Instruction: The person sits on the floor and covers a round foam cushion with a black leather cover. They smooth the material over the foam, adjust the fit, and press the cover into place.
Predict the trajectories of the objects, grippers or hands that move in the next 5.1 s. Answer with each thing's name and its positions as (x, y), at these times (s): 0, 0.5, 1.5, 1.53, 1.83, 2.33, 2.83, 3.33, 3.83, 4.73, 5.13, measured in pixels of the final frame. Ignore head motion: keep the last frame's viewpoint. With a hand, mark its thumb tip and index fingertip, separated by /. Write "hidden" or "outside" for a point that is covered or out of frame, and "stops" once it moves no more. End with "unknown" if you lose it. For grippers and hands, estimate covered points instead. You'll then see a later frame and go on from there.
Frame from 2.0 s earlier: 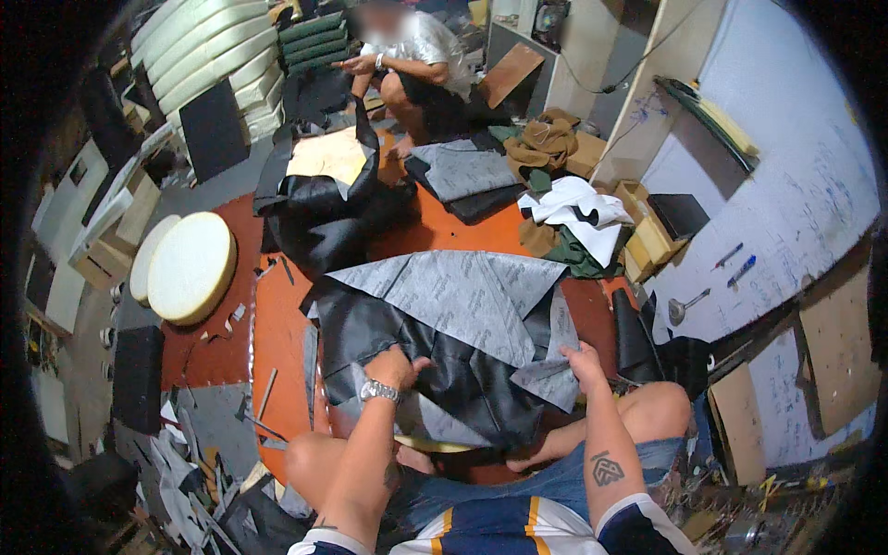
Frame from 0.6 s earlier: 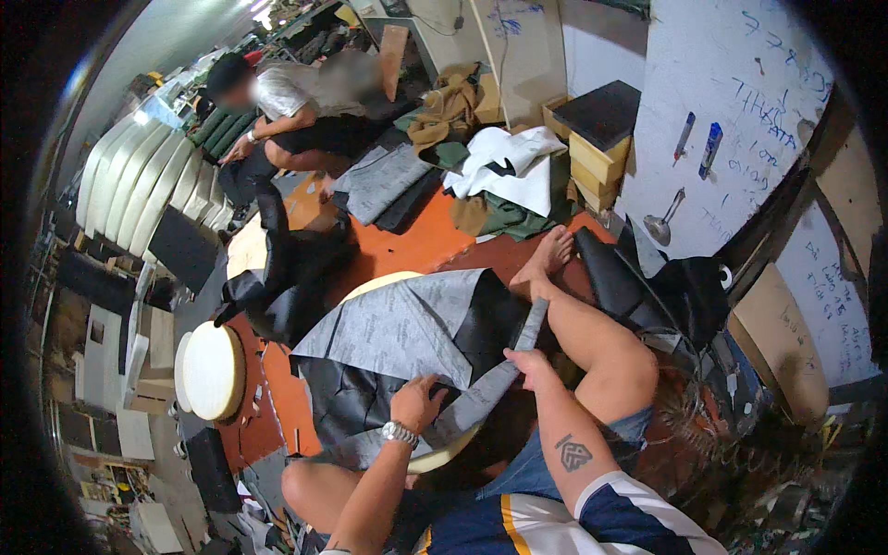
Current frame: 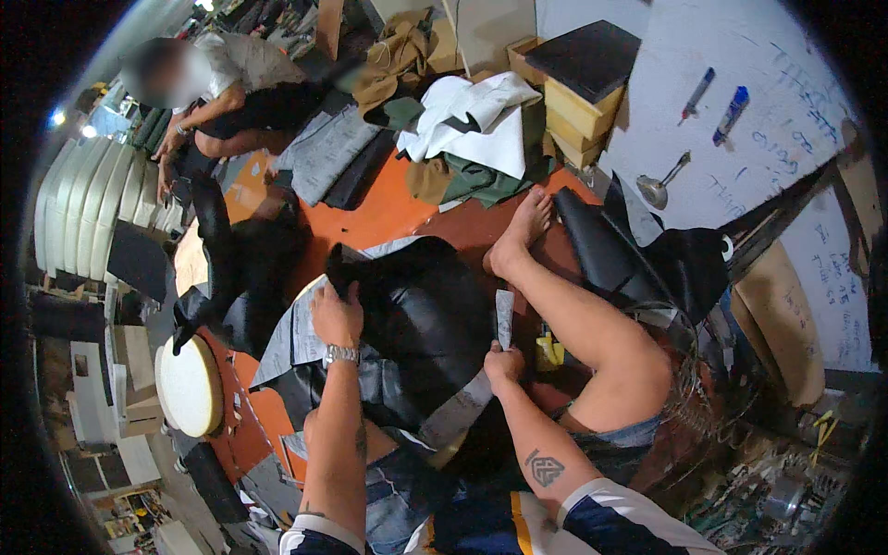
black leather cushion cover: (400, 340) (400, 324) (392, 356) (392, 356) (389, 350) (354, 352) (361, 367) (361, 365) (361, 357) (362, 332) (363, 344)
left hand: (352, 294)/(338, 285) (342, 243)/(338, 251) (422, 283)/(417, 281) (423, 280)/(419, 279) (434, 269)/(424, 270) (438, 268)/(427, 267) (448, 269)/(440, 270) (446, 270)/(438, 268) (441, 269)/(429, 270) (427, 375)/(384, 356) (443, 391)/(402, 379)
right hand: (492, 341)/(498, 349) (508, 360)/(506, 358) (487, 349)/(493, 357) (486, 349)/(493, 358) (490, 352)/(496, 361) (508, 353)/(498, 350) (520, 347)/(515, 347) (507, 349)/(507, 351) (494, 349)/(505, 359) (488, 327)/(498, 334) (472, 315)/(487, 323)

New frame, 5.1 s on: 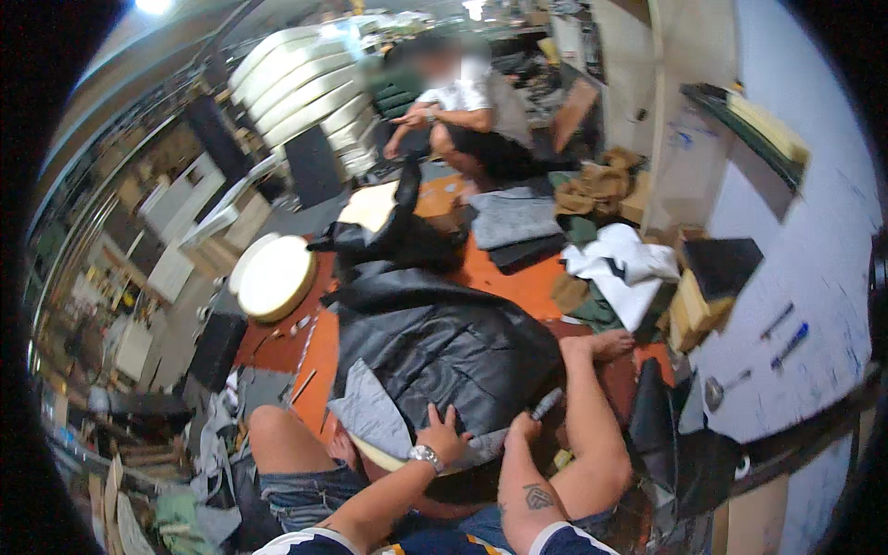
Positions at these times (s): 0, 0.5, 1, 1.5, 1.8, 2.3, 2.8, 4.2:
black leather cushion cover: (441, 364) (436, 369) (435, 371) (441, 380) (375, 358) (241, 226) (306, 196) (440, 403)
left hand: (469, 436)/(448, 406) (369, 417)/(328, 411) (377, 421)/(363, 429) (367, 450)/(352, 458) (253, 359)/(276, 359) (133, 256)/(150, 244) (178, 211)/(198, 214) (336, 412)/(326, 408)
right hand: (528, 406)/(532, 421) (544, 404)/(556, 416) (541, 396)/(563, 402) (620, 389)/(616, 384) (628, 294)/(610, 293) outside (555, 35)/(571, 62) (588, 453)/(604, 439)

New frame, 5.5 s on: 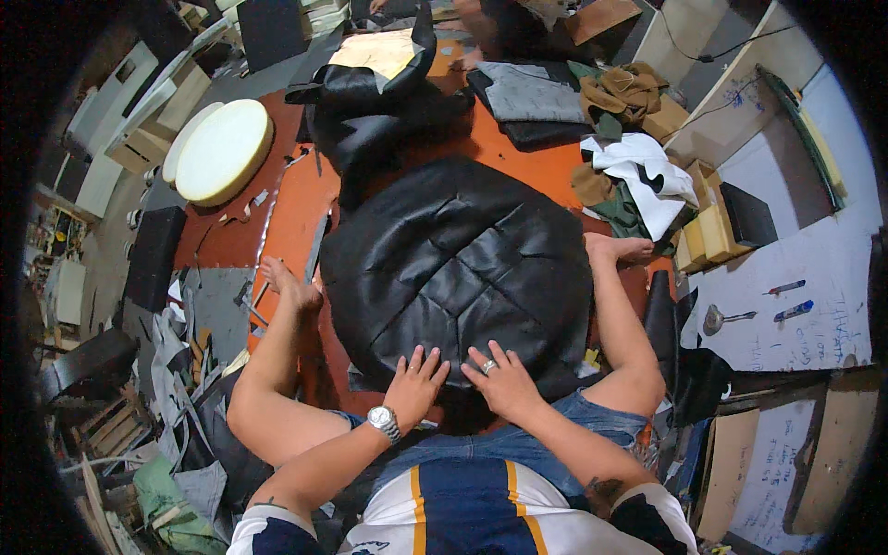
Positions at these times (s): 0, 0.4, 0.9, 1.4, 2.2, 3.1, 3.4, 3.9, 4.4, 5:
black leather cushion cover: (455, 280) (454, 279) (452, 281) (452, 270) (452, 265) (458, 268) (457, 273) (455, 275) (449, 259) (454, 275)
left hand: (434, 388)/(443, 364) (436, 377)/(438, 369) (443, 397)/(436, 383) (454, 253)/(444, 220) (464, 210)/(450, 190) (431, 184)/(414, 174) (434, 192)/(417, 177) (432, 187)/(422, 185) (421, 182)/(402, 161) (349, 271)/(334, 267)
right hand: (483, 382)/(466, 364) (469, 380)/(468, 365) (464, 395)/(468, 379) (458, 266)/(464, 231) (446, 273)/(455, 237) (493, 208)/(506, 187) (490, 193)/(502, 176) (486, 189)/(488, 183) (462, 200)/(478, 171) (563, 272)/(573, 274)

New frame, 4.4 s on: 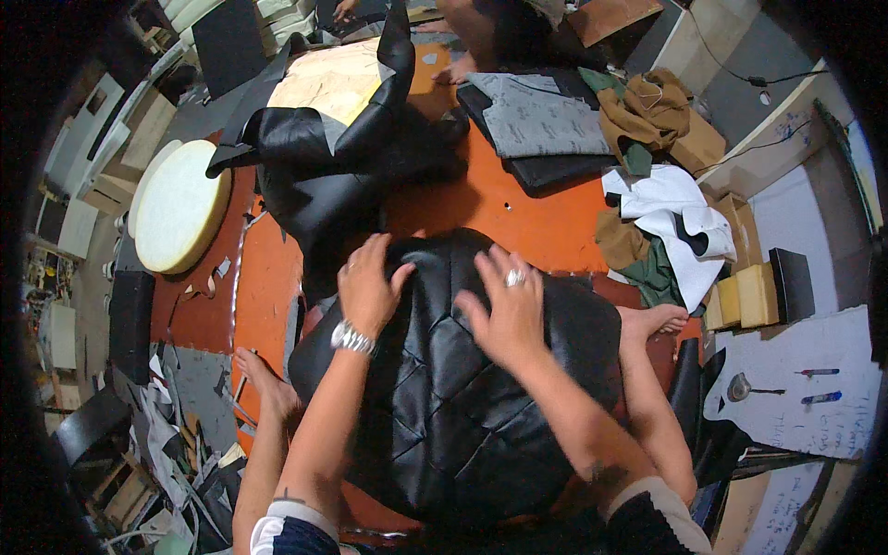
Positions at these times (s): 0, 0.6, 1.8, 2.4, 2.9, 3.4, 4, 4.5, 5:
black leather cushion cover: (451, 377) (458, 379) (462, 389) (460, 395) (463, 392) (465, 387) (475, 393) (462, 383) (459, 393)
left hand: (407, 265)/(380, 236) (332, 376)/(315, 367) (460, 345)/(440, 311) (474, 360)/(440, 311) (455, 389)/(446, 357) (478, 423)/(446, 357) (438, 385)/(420, 347) (348, 426)/(311, 413) (344, 408)/(321, 390)
right hand: (464, 299)/(483, 256) (587, 365)/(597, 359) (454, 512)/(434, 488) (470, 537)/(455, 517) (495, 453)/(502, 426) (609, 375)/(611, 376) (629, 362)/(669, 345) (415, 426)/(424, 376) (419, 428)/(431, 373)

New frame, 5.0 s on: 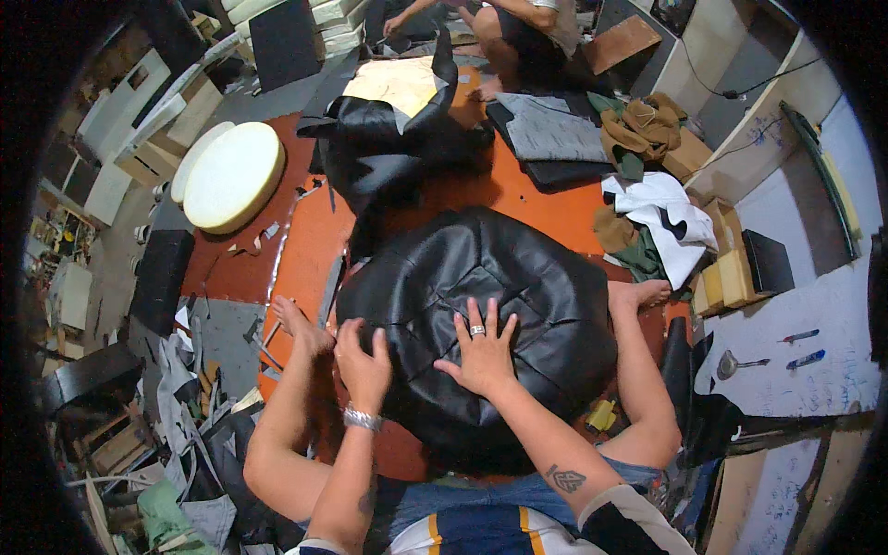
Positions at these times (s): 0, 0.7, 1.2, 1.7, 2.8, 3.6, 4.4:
left hand: (377, 335)/(358, 320) (350, 331)/(332, 323) (354, 327)/(330, 327) (351, 322)/(331, 326) (500, 354)/(487, 320) (505, 367)/(510, 346) (530, 375)/(521, 334)
right hand: (439, 361)/(454, 313) (404, 367)/(399, 333) (401, 369)/(399, 335) (563, 326)/(594, 307) (501, 443)/(510, 445) (565, 356)/(573, 361) (565, 360)/(584, 360)

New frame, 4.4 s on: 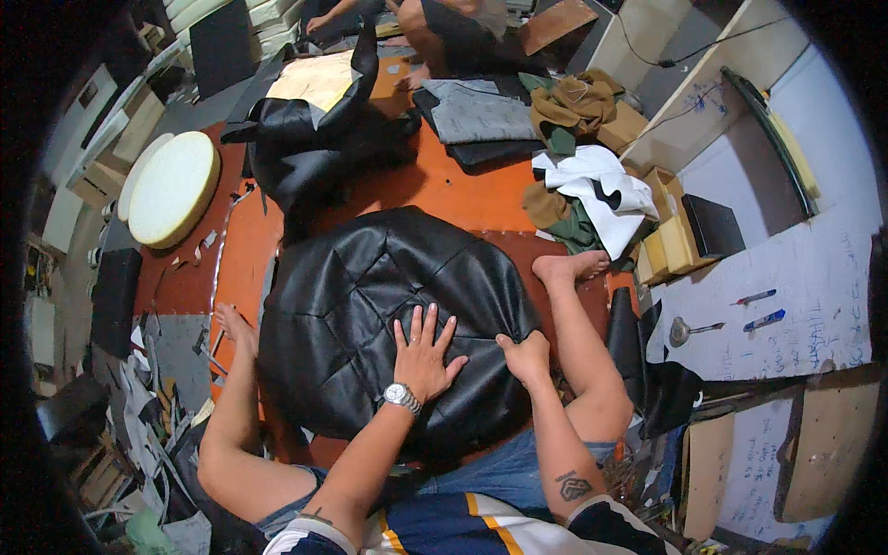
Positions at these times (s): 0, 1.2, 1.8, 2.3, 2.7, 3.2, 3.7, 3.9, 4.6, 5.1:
left hand: (465, 357)/(451, 317) (348, 318)/(343, 306) (285, 319)/(262, 309) (285, 323)/(276, 318) (281, 321)/(271, 319) (279, 322)/(260, 325) (277, 346)/(269, 351) (275, 344)/(266, 349) (293, 351)/(275, 350) (290, 350)/(283, 346)
right hand: (501, 340)/(523, 338) (418, 361)/(435, 324) (346, 359)/(343, 323) (347, 359)/(340, 326) (345, 359)/(338, 326) (471, 348)/(487, 322) (492, 314)/(506, 305) (492, 317)/(495, 310) (360, 368)/(351, 338) (357, 369)/(344, 342)

